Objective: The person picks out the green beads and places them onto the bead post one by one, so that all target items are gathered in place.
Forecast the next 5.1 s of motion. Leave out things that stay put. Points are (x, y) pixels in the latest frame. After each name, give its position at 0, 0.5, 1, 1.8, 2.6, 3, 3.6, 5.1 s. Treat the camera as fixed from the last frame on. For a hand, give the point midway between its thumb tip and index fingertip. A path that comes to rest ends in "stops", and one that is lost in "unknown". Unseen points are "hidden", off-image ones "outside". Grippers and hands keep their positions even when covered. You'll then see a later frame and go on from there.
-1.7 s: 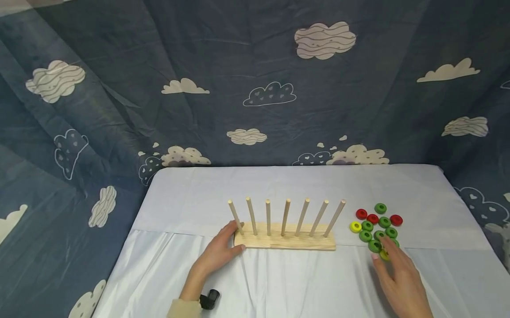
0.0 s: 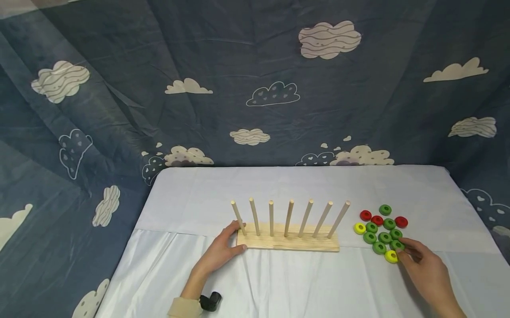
green ring bead: (398, 246) (396, 246) (395, 245) (400, 239) (390, 224) (388, 218) (379, 208) (361, 182)
right hand: (406, 244) (404, 243) (404, 243) (410, 237) (398, 220) (395, 214) (386, 206) (367, 183)

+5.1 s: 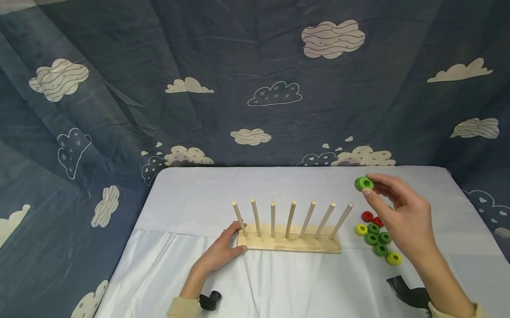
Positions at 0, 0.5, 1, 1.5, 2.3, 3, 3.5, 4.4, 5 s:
green ring bead: (364, 184) (349, 178) (331, 180) (317, 177) (291, 175) (272, 181) (257, 186) (238, 196) (234, 201)
right hand: (371, 184) (356, 180) (338, 182) (325, 178) (299, 178) (279, 183) (264, 188) (245, 198) (241, 203)

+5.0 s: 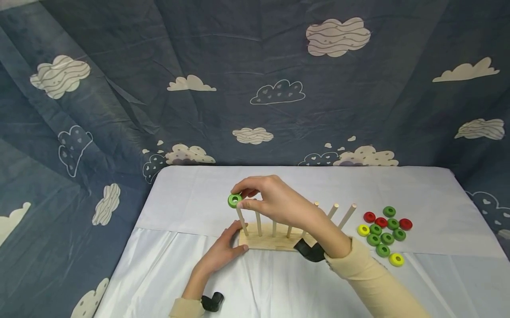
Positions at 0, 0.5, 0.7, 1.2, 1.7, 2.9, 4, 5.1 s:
green ring bead: (235, 201) (235, 203) (235, 204) (236, 206) (246, 234) stops
right hand: (243, 202) (244, 204) (244, 206) (245, 206) (246, 201) (268, 240) (313, 255) (370, 252)

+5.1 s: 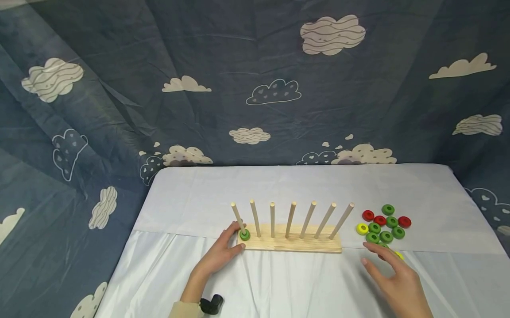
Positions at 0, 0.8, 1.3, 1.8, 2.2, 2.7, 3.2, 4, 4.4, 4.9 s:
green ring bead: (382, 253) (382, 253) (382, 253) (381, 248) (384, 248) (386, 238) (383, 226) (381, 204) (377, 195) (366, 188)
right hand: (368, 251) (394, 248) (392, 249) (389, 250) (391, 249) (395, 239) (389, 225) (388, 203) (385, 195) (375, 189)

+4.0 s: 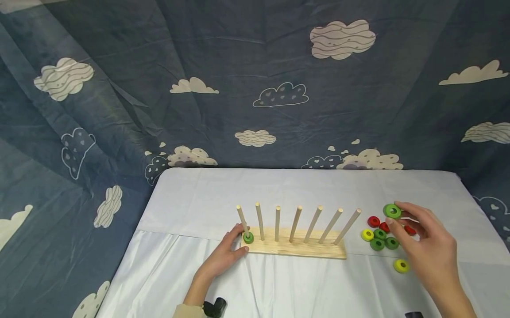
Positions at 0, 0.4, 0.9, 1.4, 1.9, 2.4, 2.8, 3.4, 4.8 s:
green ring bead: (392, 211) (389, 202) (379, 194) (365, 186) (346, 182) (333, 179) (318, 178) (297, 181) (250, 190)
right hand: (396, 209) (393, 201) (383, 194) (370, 189) (352, 187) (341, 185) (326, 183) (304, 185) (257, 192)

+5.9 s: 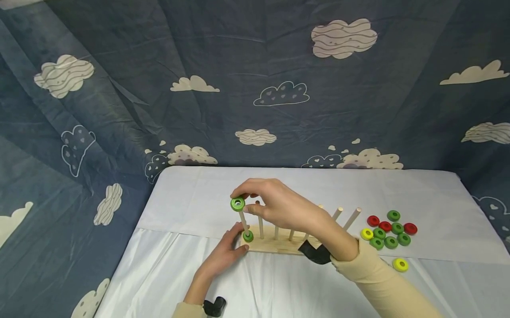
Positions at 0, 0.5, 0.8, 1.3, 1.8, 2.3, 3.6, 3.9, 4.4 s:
green ring bead: (237, 203) (238, 206) (238, 207) (242, 218) (248, 233) stops
right hand: (246, 205) (246, 207) (246, 208) (247, 207) (246, 203) (257, 224) (298, 256) (306, 254) (332, 247)

